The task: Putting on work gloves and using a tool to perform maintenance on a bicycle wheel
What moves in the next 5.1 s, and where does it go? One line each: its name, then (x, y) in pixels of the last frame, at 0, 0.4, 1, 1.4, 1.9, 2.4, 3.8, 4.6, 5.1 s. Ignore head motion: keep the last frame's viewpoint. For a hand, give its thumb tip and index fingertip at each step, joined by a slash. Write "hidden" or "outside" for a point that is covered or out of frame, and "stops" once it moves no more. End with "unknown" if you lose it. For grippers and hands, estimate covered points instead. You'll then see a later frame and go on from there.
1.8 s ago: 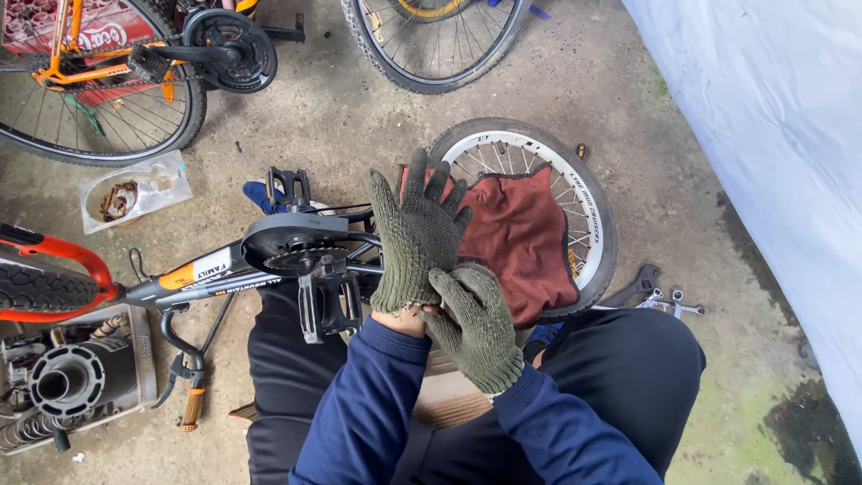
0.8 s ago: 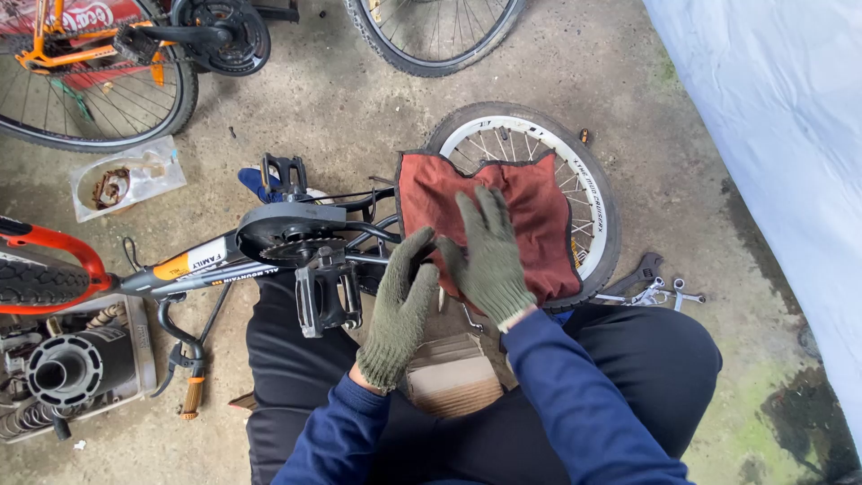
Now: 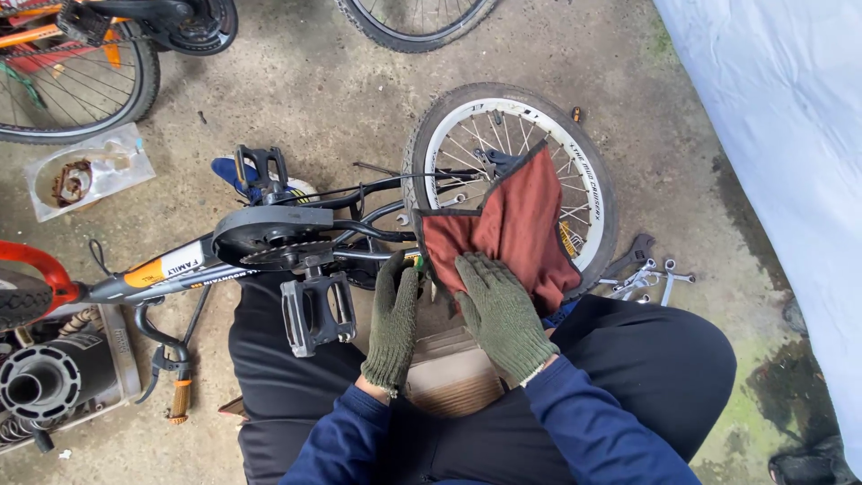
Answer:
red cleaning cloth: (509, 232) (505, 231) (613, 257) (554, 245) (599, 202) (604, 161) (628, 208) (620, 226) (626, 216)
small bicycle wheel with white rim: (509, 191) (509, 191) (509, 191) (511, 191) (507, 192) (516, 193) (511, 189) (495, 203) (506, 200)
left hand: (412, 268)/(406, 253) (421, 268)/(417, 253) (480, 247)/(451, 240) (487, 247)/(455, 243) (487, 245)/(456, 244) (477, 246)/(436, 244) (474, 246)/(444, 236) (465, 249)/(412, 221) (452, 221)/(431, 173)
right hand: (444, 284)/(456, 246) (450, 281)/(449, 239) (610, 267)/(609, 263) (520, 279)/(530, 277) (600, 201)/(607, 201) (539, 184)/(554, 173) (613, 250)/(642, 241) (593, 211)/(623, 194) (592, 227)/(613, 209)

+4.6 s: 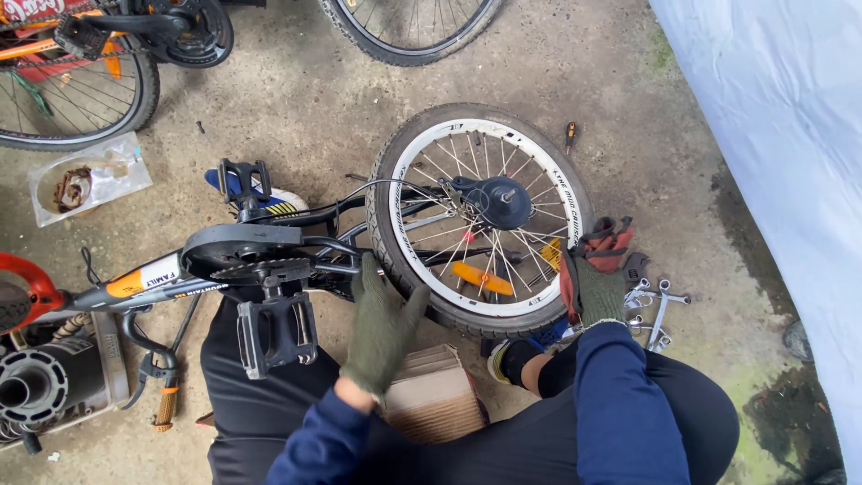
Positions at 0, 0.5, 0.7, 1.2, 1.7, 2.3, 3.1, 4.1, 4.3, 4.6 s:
red cleaning cloth: (601, 251) (598, 243) (621, 201) (410, 198) (484, 287) (535, 295) (489, 293) (491, 317) (490, 312) (488, 351)
left hand: (432, 275)/(381, 243) (425, 243)/(403, 195) (421, 236)/(391, 188) (404, 217)/(384, 193) (401, 222)/(386, 189) (416, 224)/(397, 191) (443, 269)/(440, 258) (432, 275)/(432, 258) (433, 278)/(430, 261) (431, 288)/(449, 257)
right hand: (579, 232)/(610, 216) (575, 249)/(596, 232) (560, 237)/(575, 218) (424, 226)/(425, 209) (490, 317)/(484, 305) (536, 334)/(531, 305) (471, 333)/(477, 295) (478, 309)/(495, 304) (468, 309)/(489, 308) (486, 330)/(491, 317)

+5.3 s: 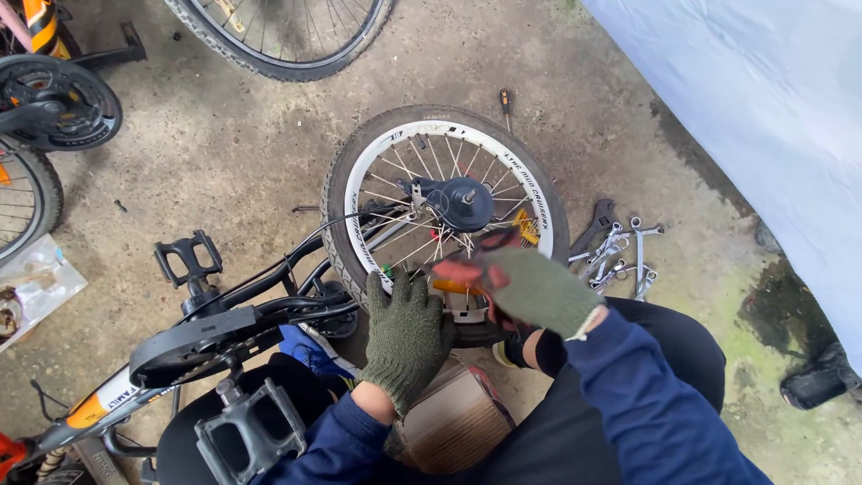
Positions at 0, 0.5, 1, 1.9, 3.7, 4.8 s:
red cleaning cloth: (482, 269) (482, 206) (507, 295) (464, 119) (424, 112) (460, 108)
right hand: (484, 283)/(478, 252) (448, 257)/(460, 228) (473, 330)/(490, 297) (472, 129)/(464, 119) (426, 98)/(437, 113) (455, 134)/(446, 125)

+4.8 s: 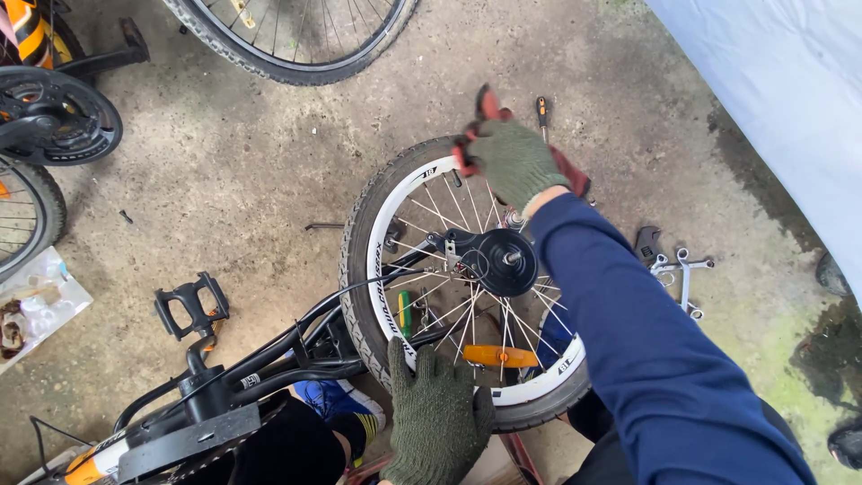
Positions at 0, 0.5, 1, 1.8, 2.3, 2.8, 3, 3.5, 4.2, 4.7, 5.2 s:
red cleaning cloth: (496, 132) (551, 154) (558, 182) (579, 333) (527, 323) (516, 299) (502, 278) (543, 269) (539, 295) (539, 266) (544, 316)
left hand: (484, 391)/(462, 367) (483, 391)/(460, 367) (485, 386)/(465, 366) (491, 395)/(466, 382) stops
right hand: (490, 163)/(478, 150) (509, 175)/(501, 174) (551, 191)/(544, 188) (533, 347)/(544, 322) (520, 323)/(526, 296) (495, 335)/(494, 312) (484, 297)/(485, 279) (512, 289)/(514, 288) (496, 315)/(494, 285) (492, 296)/(483, 264) (542, 332)/(534, 308)

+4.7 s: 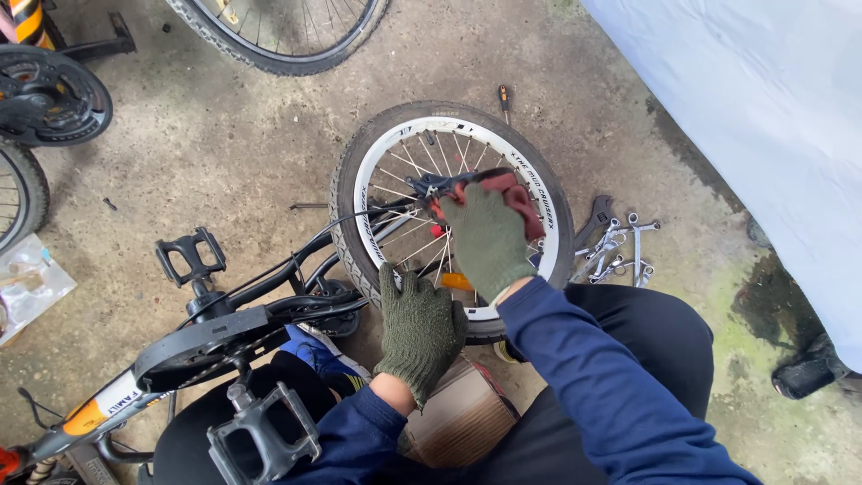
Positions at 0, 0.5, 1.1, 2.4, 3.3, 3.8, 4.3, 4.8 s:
red cleaning cloth: (501, 197) (509, 246) (501, 244) (534, 257) (510, 276) (511, 272) (449, 223) (450, 223)
left hand: (461, 305)/(443, 303) (460, 305)/(442, 301) (461, 303)/(443, 299) (459, 307)/(441, 302) (459, 308)/(442, 300) (460, 308)/(442, 301) (458, 288)/(430, 275) (465, 303)/(459, 266)
right hand: (464, 228)/(454, 199) (508, 260)/(500, 240) (474, 268)/(472, 248) (523, 291)/(525, 273) (484, 303)/(482, 289) (484, 296)/(486, 281) (382, 256)/(382, 241) (385, 263)/(389, 252)

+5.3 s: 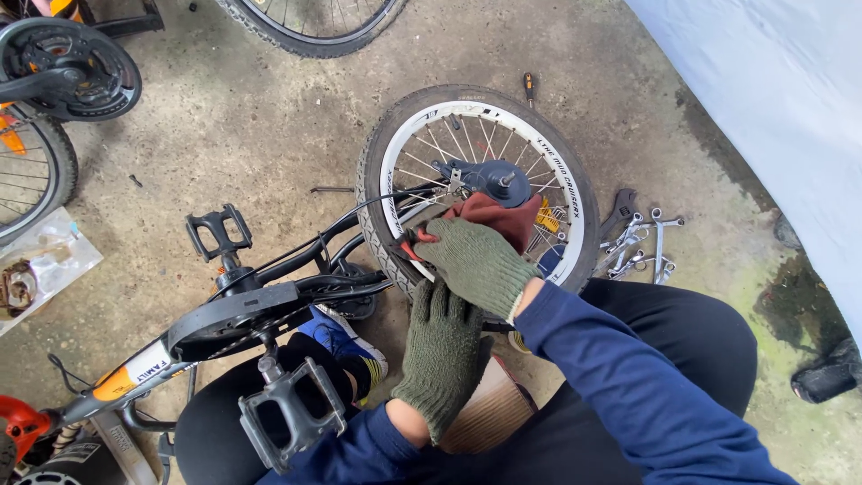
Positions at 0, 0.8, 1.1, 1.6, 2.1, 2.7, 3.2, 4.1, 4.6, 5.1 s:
red cleaning cloth: (482, 220) (573, 261) (595, 245) (576, 255) (555, 126) (531, 116) (432, 100) (418, 127) (422, 127) (490, 104)
left hand: (487, 340)/(482, 287) (488, 306)/(471, 287) (482, 303)/(467, 294) (482, 296)/(467, 290) (485, 294)/(469, 279) stops
right hand: (444, 262)/(417, 252) (546, 300)/(532, 292) (558, 274)/(554, 260) (569, 225)/(566, 215) (546, 117)/(561, 116) (518, 129)/(523, 134) (413, 143)/(397, 127) (407, 175)/(385, 176) (399, 187)/(383, 168) (491, 112)/(495, 122)

